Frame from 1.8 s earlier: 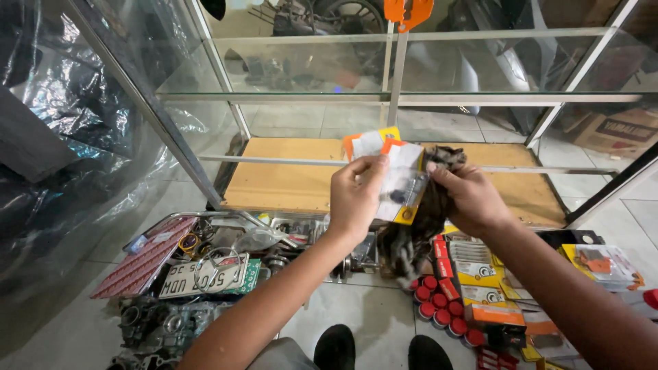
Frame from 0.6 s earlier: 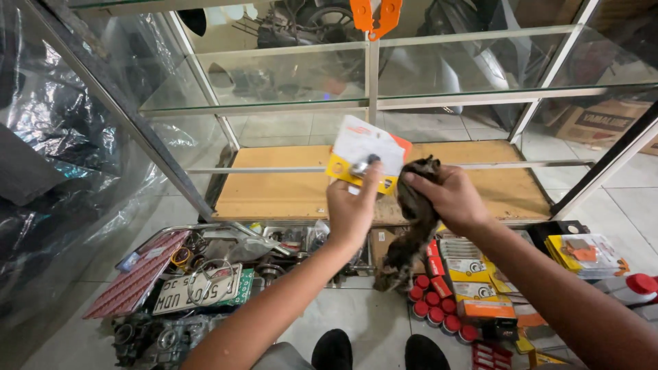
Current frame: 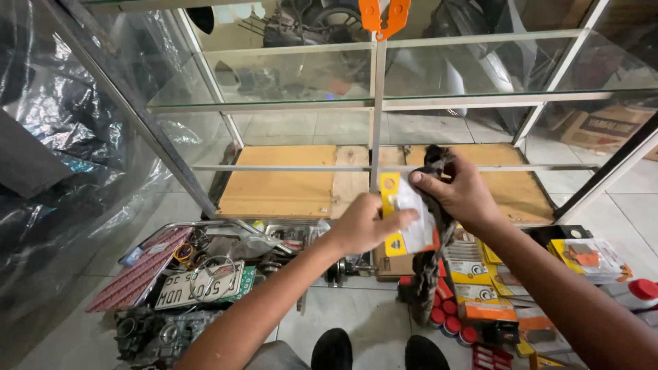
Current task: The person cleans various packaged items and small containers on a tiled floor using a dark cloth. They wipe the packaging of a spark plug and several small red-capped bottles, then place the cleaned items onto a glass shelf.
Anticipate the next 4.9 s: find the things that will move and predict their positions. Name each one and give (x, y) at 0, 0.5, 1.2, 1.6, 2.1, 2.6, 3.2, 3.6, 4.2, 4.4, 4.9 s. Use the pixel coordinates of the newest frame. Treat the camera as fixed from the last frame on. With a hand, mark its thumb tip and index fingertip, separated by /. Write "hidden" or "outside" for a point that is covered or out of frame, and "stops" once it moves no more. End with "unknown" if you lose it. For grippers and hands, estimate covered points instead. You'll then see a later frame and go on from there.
dark camouflage cloth: (432, 242) (406, 202) (443, 311) (400, 340) stops
stack of white, yellow and orange blister packs: (408, 214) (420, 253) (375, 167) (382, 176) (412, 197) (395, 195) (393, 184) (401, 185) (381, 184) (375, 181) (379, 200)
left hand: (416, 212)/(394, 233) (422, 246)/(393, 251) (376, 161)/(378, 180) (378, 176)/(378, 196) (372, 198)/(354, 152) (365, 177)/(373, 171) (401, 208)/(385, 180) (386, 189)/(370, 165) (359, 162)/(359, 158) (353, 158)/(361, 159) (365, 173)/(383, 180)
right hand: (413, 179)/(427, 166) (406, 213)/(405, 202) (445, 301)/(430, 301) (404, 193)/(403, 189) (442, 179)/(437, 156) (419, 178)/(425, 163) (424, 175)/(431, 163) (422, 173)/(421, 162) (383, 210)/(400, 167) (416, 182)/(422, 135) (380, 242)/(379, 173)

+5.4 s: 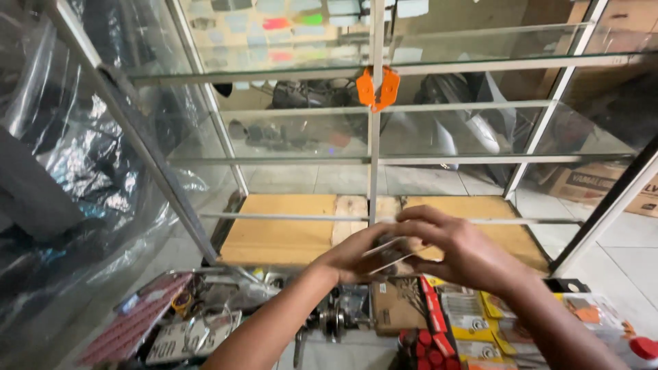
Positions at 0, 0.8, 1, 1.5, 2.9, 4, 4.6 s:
stack of white, yellow and orange blister packs: (393, 254) outside (422, 10) (407, 22) (407, 31) stops
left hand: (402, 218)/(395, 241) outside/(426, 0) (407, 6)/(404, 11) (392, 18)/(391, 26) (378, 24)/(376, 31) (378, 16)/(372, 30) outside/(366, 20)
right hand: (414, 264)/(395, 234) (439, 11)/outside (421, 17)/(420, 4) (417, 34)/(412, 19) (416, 32)/(427, 35) (420, 30)/(424, 36) (425, 23)/(427, 32)

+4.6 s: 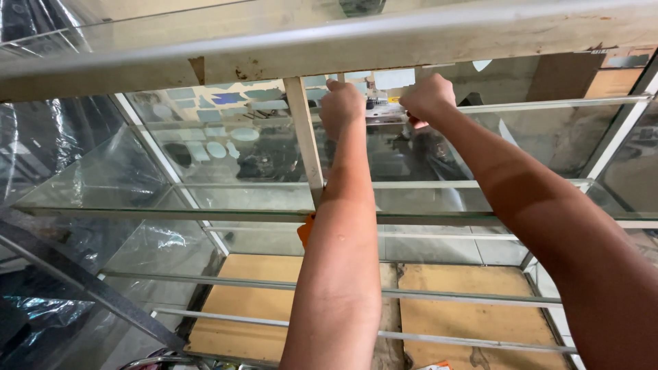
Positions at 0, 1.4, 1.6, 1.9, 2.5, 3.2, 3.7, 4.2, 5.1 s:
white and yellow blister pack with metal part: (436, 366) (436, 366) (436, 366) (436, 366) (436, 366) outside outside outside outside
left hand: (329, 81)/(340, 101) (473, 257)/(481, 239) (404, 333)/(413, 317) outside outside outside outside outside/(347, 358) outside/(345, 353)

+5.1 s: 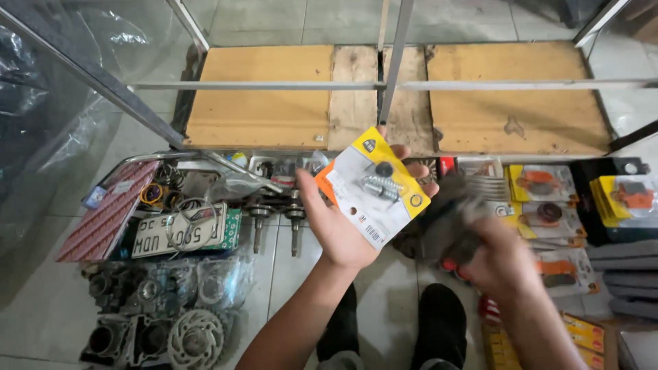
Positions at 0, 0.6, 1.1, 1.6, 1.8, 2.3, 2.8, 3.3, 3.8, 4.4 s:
dark camouflage cloth: (444, 221) (376, 230) (447, 204) (429, 219) (440, 214) (445, 205) (423, 238) (390, 275) (393, 287) (393, 287)
white and yellow blister pack with metal part: (373, 187) (364, 180) (371, 195) (393, 245) (399, 243) (399, 212) (394, 210) (408, 214) (424, 197) outside
left hand: (298, 165)/(379, 128) (318, 193)/(355, 135) (324, 175)/(391, 143) (383, 192)/(411, 194) (403, 178)/(437, 179) (371, 185)/(388, 208) (369, 179)/(378, 189) (379, 183)/(375, 173) (376, 185)/(370, 171) unknown
right hand: (473, 221)/(449, 204) (371, 271)/(368, 248) (483, 222)/(477, 209) (439, 199)/(443, 196) (441, 197)/(450, 201) (433, 223)/(421, 203) (464, 203)/(449, 199) (449, 237)/(412, 231) (399, 273)/(428, 214) unknown

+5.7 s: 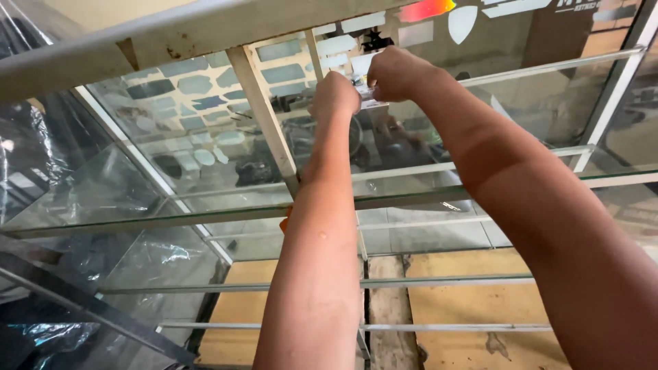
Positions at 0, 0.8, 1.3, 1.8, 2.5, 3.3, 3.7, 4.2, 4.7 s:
left hand: (348, 100)/(347, 97) (307, 54)/(334, 77) unknown
right hand: (382, 90)/(372, 88) (394, 78)/(392, 89) unknown

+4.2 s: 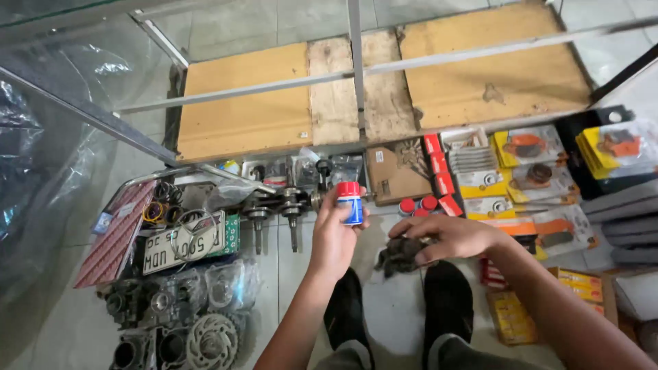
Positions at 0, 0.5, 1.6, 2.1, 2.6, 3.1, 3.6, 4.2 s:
dark camouflage cloth: (401, 255) (406, 280) (406, 211) (405, 206) (424, 224) (389, 220) (407, 206) (363, 189)
small red-capped bottle with blue and white label: (350, 203) (374, 216) (382, 223) (383, 227) (387, 230) (368, 211) (386, 229) hidden
left hand: (347, 205)/(344, 182) (397, 243)/(361, 189) (398, 258)/(384, 195) (398, 265)/(387, 203) (396, 259)/(386, 203) (386, 237)/(363, 185) (394, 255)/(393, 204) (392, 212)/(376, 193)
right hand: (418, 261)/(413, 255) (444, 195)/(415, 215) (437, 204)/(428, 210) (445, 190)/(439, 211) (456, 211)/(439, 214) (415, 238)/(400, 253) (420, 218)/(417, 207) (386, 214)/(380, 190)

